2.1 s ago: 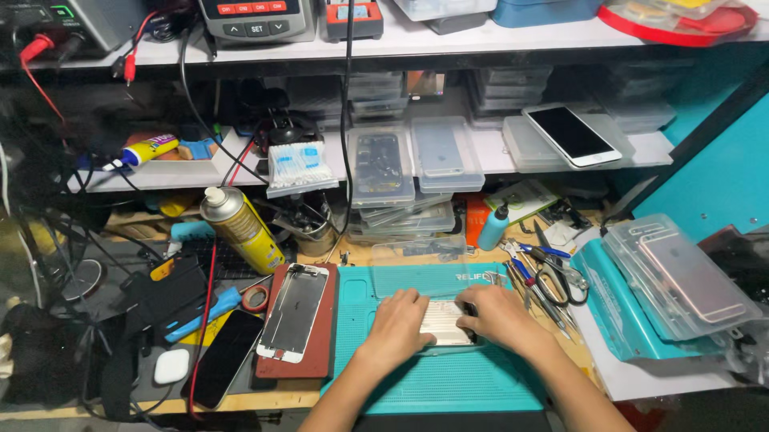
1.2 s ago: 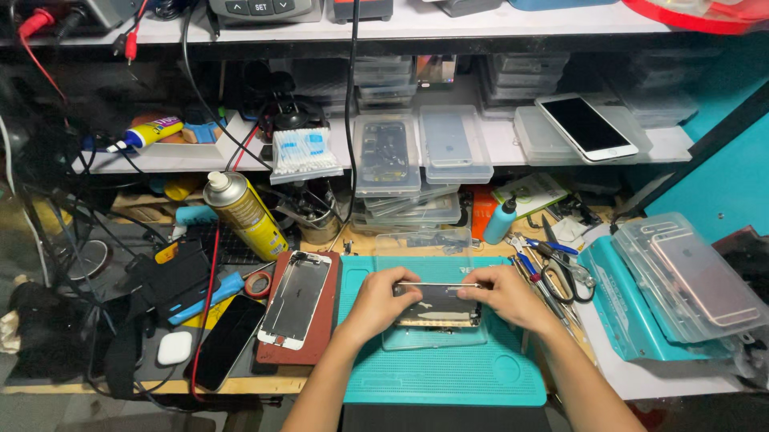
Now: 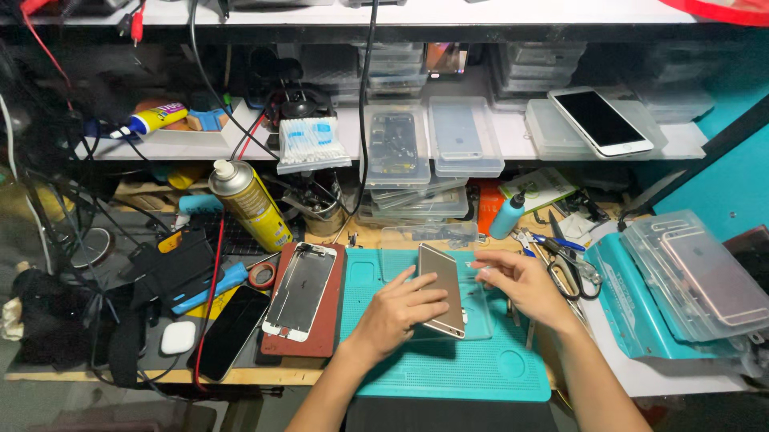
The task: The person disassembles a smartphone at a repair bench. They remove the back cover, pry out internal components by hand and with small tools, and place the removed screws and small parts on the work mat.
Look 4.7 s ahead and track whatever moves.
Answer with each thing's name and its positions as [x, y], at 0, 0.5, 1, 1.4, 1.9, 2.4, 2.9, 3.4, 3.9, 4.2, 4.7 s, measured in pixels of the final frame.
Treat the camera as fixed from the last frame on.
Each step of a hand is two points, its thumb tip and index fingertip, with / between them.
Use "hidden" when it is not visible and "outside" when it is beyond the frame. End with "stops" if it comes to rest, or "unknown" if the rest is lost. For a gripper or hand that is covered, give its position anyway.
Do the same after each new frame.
gold phone back housing: [441, 292] [417, 245] [487, 256] [487, 255] [491, 272] [502, 280] [469, 264] [450, 267] [527, 279] [509, 272] [498, 262]
left hand: [422, 314]/[447, 304] [398, 255]/[399, 241] [467, 250]/[470, 242] [466, 248]/[469, 241] [467, 265]/[471, 256] [478, 272]/[482, 262] [445, 270]/[442, 254] [430, 294]/[422, 263] [528, 308]/[527, 296] [513, 274]/[515, 262] [501, 261]/[504, 253]
right hand: [485, 272]/[475, 254] [481, 271]/[473, 251] [541, 305]/[534, 299] [550, 380]/[537, 373] [569, 422]/[547, 403] outside/[565, 417] [531, 331]/[536, 324] [497, 324]/[489, 318] [556, 272]/[541, 282] [547, 276]/[538, 261] [531, 271]/[523, 259]

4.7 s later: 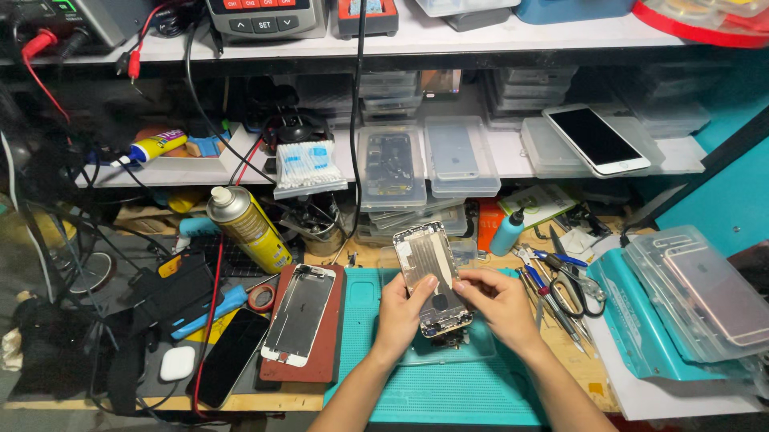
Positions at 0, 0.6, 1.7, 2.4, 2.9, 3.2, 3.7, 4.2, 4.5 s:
gold phone back housing: [433, 281] [433, 273] [372, 180] [348, 174] [323, 149] [302, 144] [305, 198] [283, 177] [297, 195]
left hand: [432, 279]/[437, 273] [437, 273]/[440, 266] [371, 175]/[387, 169] [343, 170]/[349, 170] [321, 143]/[328, 139] [300, 139]/[307, 140] [302, 194]/[311, 189] [280, 173]/[290, 169] [294, 191]/[303, 186]
right hand: [461, 288]/[456, 277] [461, 266]/[458, 261] [392, 181]/[396, 180] [365, 164]/[372, 162] [347, 144]/[349, 146] [325, 125]/[325, 128] [260, 285]/[260, 280] [238, 292]/[238, 293] [247, 249]/[249, 247]

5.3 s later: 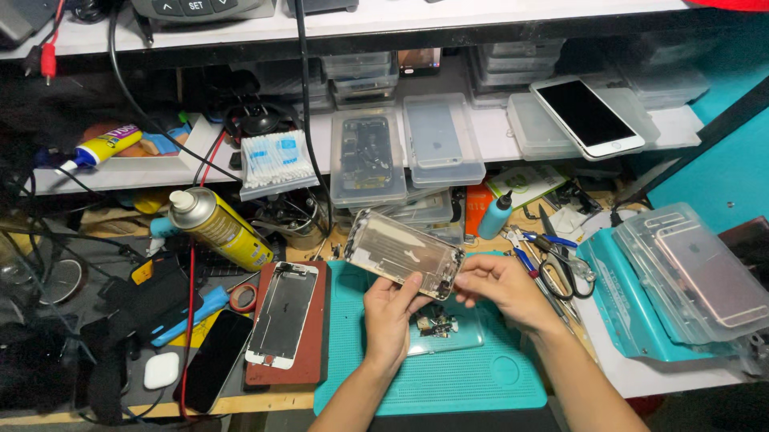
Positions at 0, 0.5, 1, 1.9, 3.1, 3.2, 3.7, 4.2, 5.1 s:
gold phone back housing: [404, 254] [434, 281] [439, 303] [423, 294] [425, 307] [429, 306] [430, 303] stops
left hand: [415, 276]/[419, 266] [357, 264]/[411, 257] [440, 267]/[447, 267] [419, 262]/[423, 257] [418, 265]/[429, 259] [420, 263]/[428, 253] [422, 269]/[420, 240] stops
right hand: [461, 278]/[456, 282] [488, 256]/[478, 252] [478, 259]/[467, 250] [442, 246]/[441, 229] [437, 261]/[442, 238] [432, 259]/[442, 241] [430, 255]/[437, 250] [431, 254]/[439, 252] [452, 240]/[451, 230]

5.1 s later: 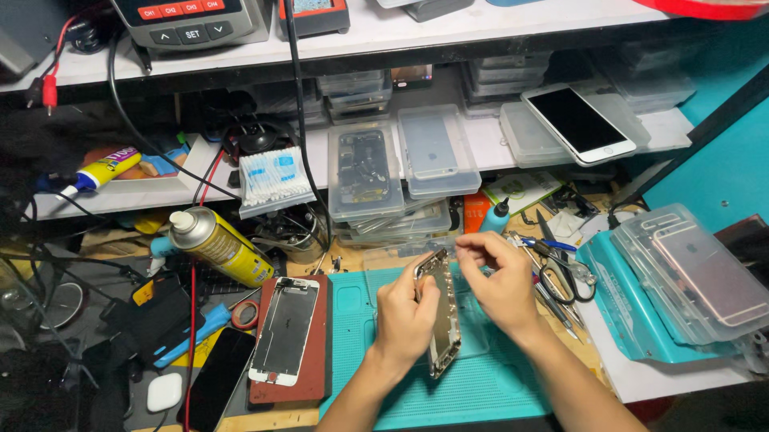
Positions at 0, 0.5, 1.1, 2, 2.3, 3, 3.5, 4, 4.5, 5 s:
gold phone back housing: [439, 313] [445, 320] [443, 322] [446, 322] [444, 326] [394, 313] [380, 343] [438, 354] [502, 322] [478, 297]
small black phone component: hidden hidden hidden hidden hidden [465, 261] [440, 303] hidden hidden hidden
left hand: [430, 280]/[431, 255] [435, 276]/[443, 264] [436, 278]/[444, 272] [436, 284]/[440, 260] [434, 290]/[438, 266] [375, 276]/[374, 282] [352, 313]/[356, 301] [419, 315]/[428, 305] [497, 303]/[501, 302] [481, 305]/[484, 297]
right hand: [461, 252]/[459, 242] [466, 263]/[460, 253] [465, 263]/[465, 256] [441, 271]/[455, 262] [445, 276]/[453, 265] [474, 265]/[470, 263] [447, 302]/[444, 296] [463, 292]/[467, 302] [526, 299]/[521, 304] [516, 294]/[505, 289]

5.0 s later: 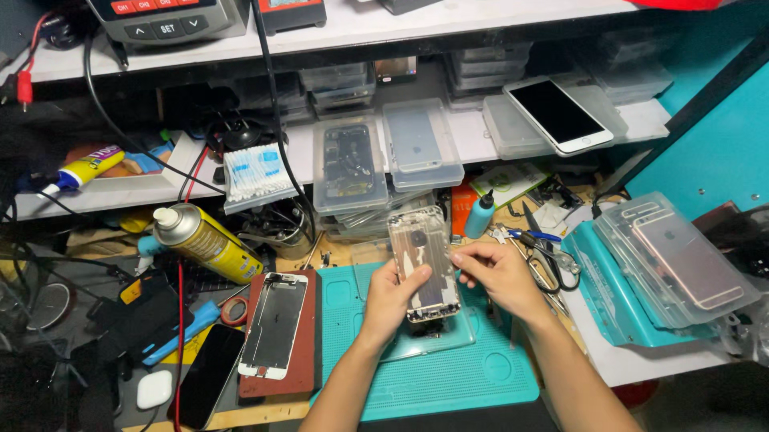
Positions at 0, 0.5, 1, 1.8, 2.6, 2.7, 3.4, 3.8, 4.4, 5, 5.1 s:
gold phone back housing: [424, 264] [339, 263] [336, 270] [340, 272] [347, 274] [347, 276] [398, 299] [406, 301] [399, 295] [389, 270] [400, 278]
flex cable assembly with metal plate: hidden [408, 323] [406, 310] [431, 283] [419, 296] [419, 296] hidden hidden hidden hidden hidden
tiny metal phone part: hidden hidden hidden hidden hidden hidden [454, 294] [430, 295] [407, 287] [429, 266] [432, 262]
left hand: [425, 271]/[430, 265] [342, 266]/[344, 239] [335, 276]/[340, 250] [340, 277]/[347, 252] [347, 282]/[352, 261] [345, 284]/[351, 261] [396, 299]/[404, 273] [405, 294]/[413, 292] [404, 289]/[406, 290] [359, 271]/[319, 232] [357, 271]/[319, 238]
right hand: [456, 260]/[449, 257] [412, 320]/[416, 308] [410, 317]/[413, 319] [432, 288]/[435, 295] [424, 344]/[422, 339] [423, 346]/[423, 342] [467, 297]/[466, 289] [444, 303]/[441, 296] [415, 291]/[416, 281] [435, 258]/[430, 257] [445, 257]/[440, 255]

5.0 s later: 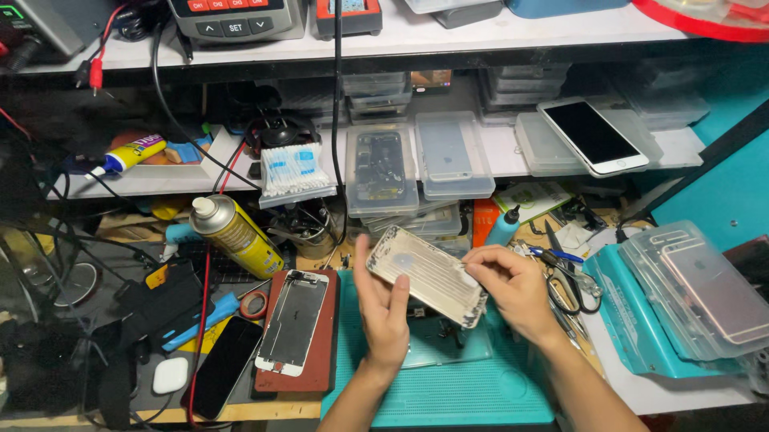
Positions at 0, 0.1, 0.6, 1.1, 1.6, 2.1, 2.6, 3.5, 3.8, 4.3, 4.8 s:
gold phone back housing: [428, 276] [440, 285] [450, 312] [446, 316] [446, 317] [438, 325] [428, 324] [426, 318] [442, 311] [407, 302] [388, 306]
tiny metal phone part: [470, 275] [473, 272] [491, 256] hidden hidden hidden hidden hidden hidden hidden hidden
metal tweezers: hidden hidden hidden hidden hidden hidden hidden hidden hidden [521, 317] [478, 316]
left hand: [403, 274]/[364, 233] [402, 274]/[371, 238] [439, 283]/[442, 280] [439, 285]/[442, 277] [441, 286]/[445, 281] [446, 287]/[441, 287] [429, 286]/[426, 283] [427, 282]/[426, 279] [447, 271]/[450, 272] [404, 264]/[410, 259] [384, 269]/[392, 267]
right hand: [473, 268]/[467, 267] [484, 268]/[478, 266] [503, 263]/[503, 257] [470, 279]/[468, 269] [469, 284]/[468, 278] [458, 290]/[461, 285] [460, 284]/[456, 265] [490, 262]/[480, 257] [525, 284]/[526, 284] [520, 289]/[527, 279] [468, 324]/[463, 314]

